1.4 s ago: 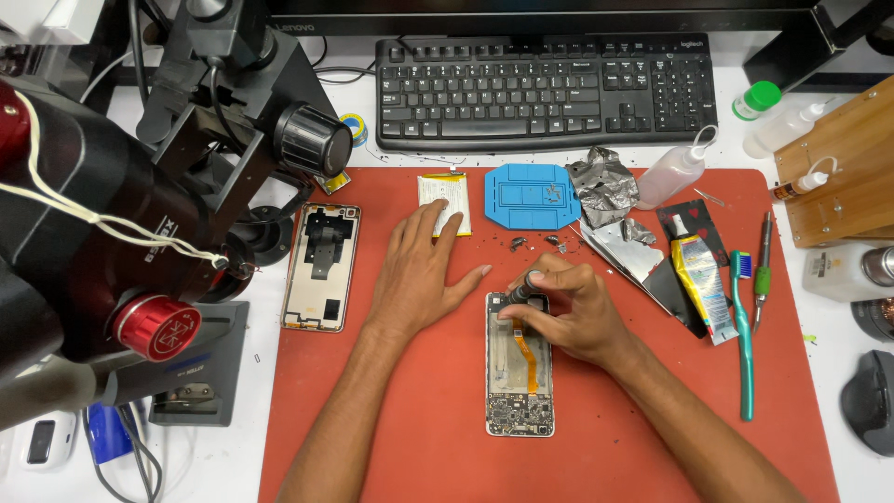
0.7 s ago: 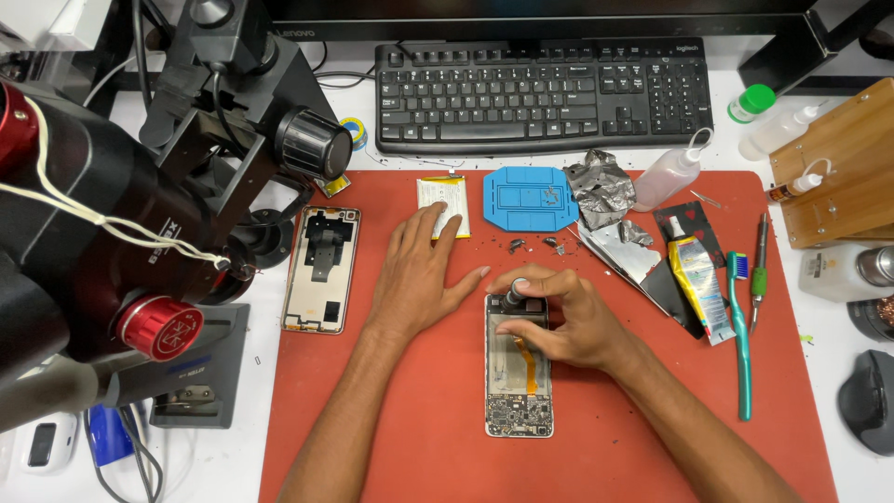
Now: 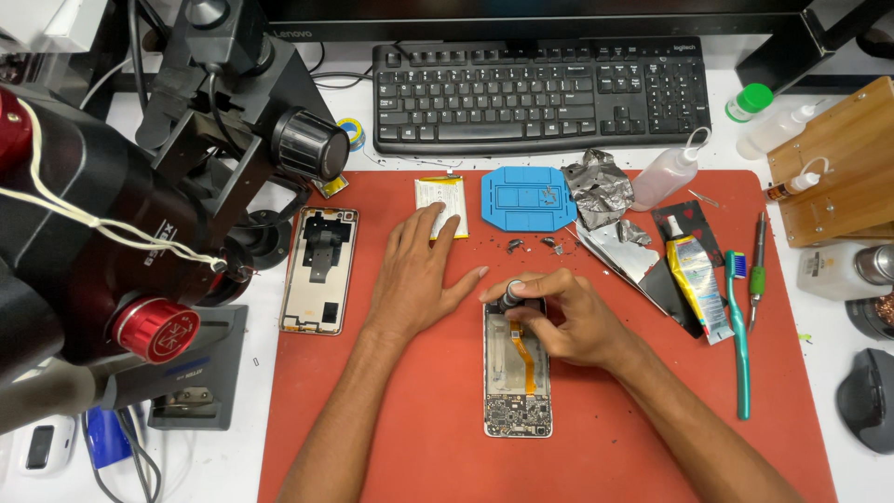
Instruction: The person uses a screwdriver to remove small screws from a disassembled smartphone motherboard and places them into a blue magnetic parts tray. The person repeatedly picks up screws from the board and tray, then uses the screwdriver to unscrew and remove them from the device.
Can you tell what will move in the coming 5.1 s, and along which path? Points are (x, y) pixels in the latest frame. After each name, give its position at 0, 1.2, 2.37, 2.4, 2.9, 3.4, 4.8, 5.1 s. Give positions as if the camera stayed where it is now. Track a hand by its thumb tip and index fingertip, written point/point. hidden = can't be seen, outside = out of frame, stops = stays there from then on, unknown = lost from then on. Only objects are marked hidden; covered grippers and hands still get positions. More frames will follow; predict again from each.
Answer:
dark metal precision screwdriver: (510, 296) (509, 297) (509, 296) (509, 295) (548, 256) (601, 218) (592, 230) (598, 247)
left hand: (481, 269)/(456, 219) (480, 269)/(456, 219) (480, 269)/(456, 219) (480, 270)/(456, 219) (480, 267)/(456, 222) (520, 197)/(522, 189) (497, 255)/(483, 229) (498, 263)/(484, 246)
right hand: (498, 315)/(511, 292) (496, 315)/(513, 292) (496, 311)/(511, 289) (496, 311)/(511, 290) (531, 275)/(568, 227) (590, 221)/(645, 189) (584, 232)/(640, 199) (588, 250)/(639, 210)

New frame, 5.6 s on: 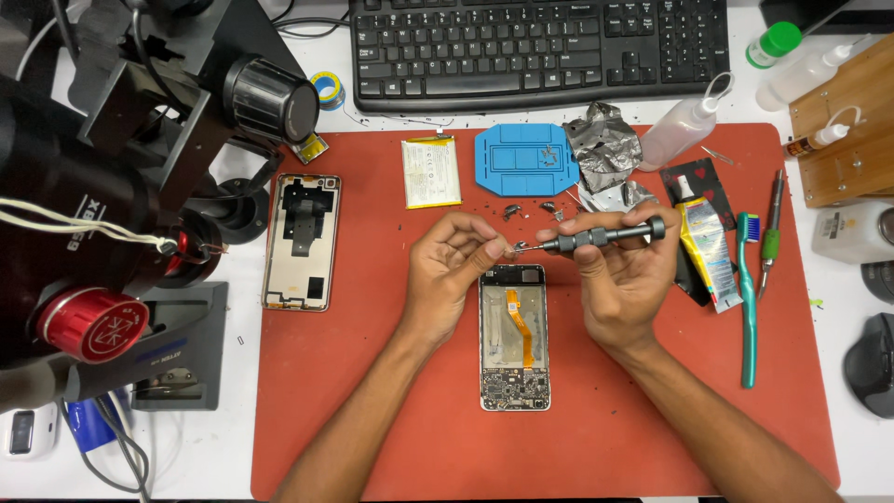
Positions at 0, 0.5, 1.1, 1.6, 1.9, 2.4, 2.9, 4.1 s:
dark metal precision screwdriver: (598, 238) (594, 238) (592, 243) (593, 233) (593, 231) (586, 243) (568, 261) (565, 267)
tiny screw: (508, 251) (512, 253) (513, 254) (518, 248) (528, 261) (543, 281) (541, 281) hidden
left hand: (503, 243)/(494, 233) (504, 246)/(495, 237) (503, 248)/(495, 236) (505, 239)/(506, 231) (506, 248)/(501, 237) (518, 287)/(521, 275) stops
right hand: (585, 242)/(628, 223) (578, 241)/(621, 220) (565, 247)/(617, 205) (573, 237)/(624, 191) (570, 246)/(636, 185) (569, 260)/(614, 207) (555, 277)/(586, 240) (533, 314)/(578, 254)

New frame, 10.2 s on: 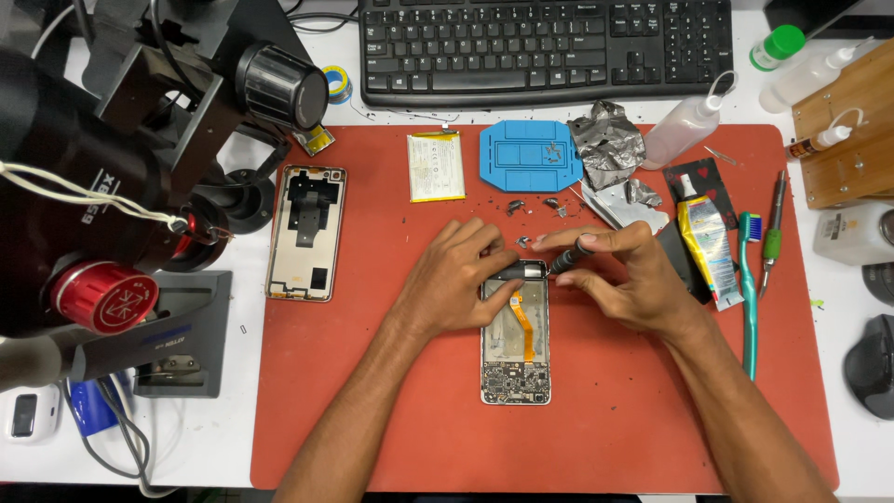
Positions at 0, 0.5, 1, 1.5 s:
dark metal precision screwdriver: (567, 258) (568, 260) (585, 234) (562, 265)
left hand: (517, 283)/(515, 261) (488, 282)/(507, 263) (494, 261)/(494, 257) (439, 199)/(407, 168)
right hand: (552, 276)/(577, 238) (554, 272)/(580, 240) (568, 260)/(598, 191) (564, 281)/(563, 260)

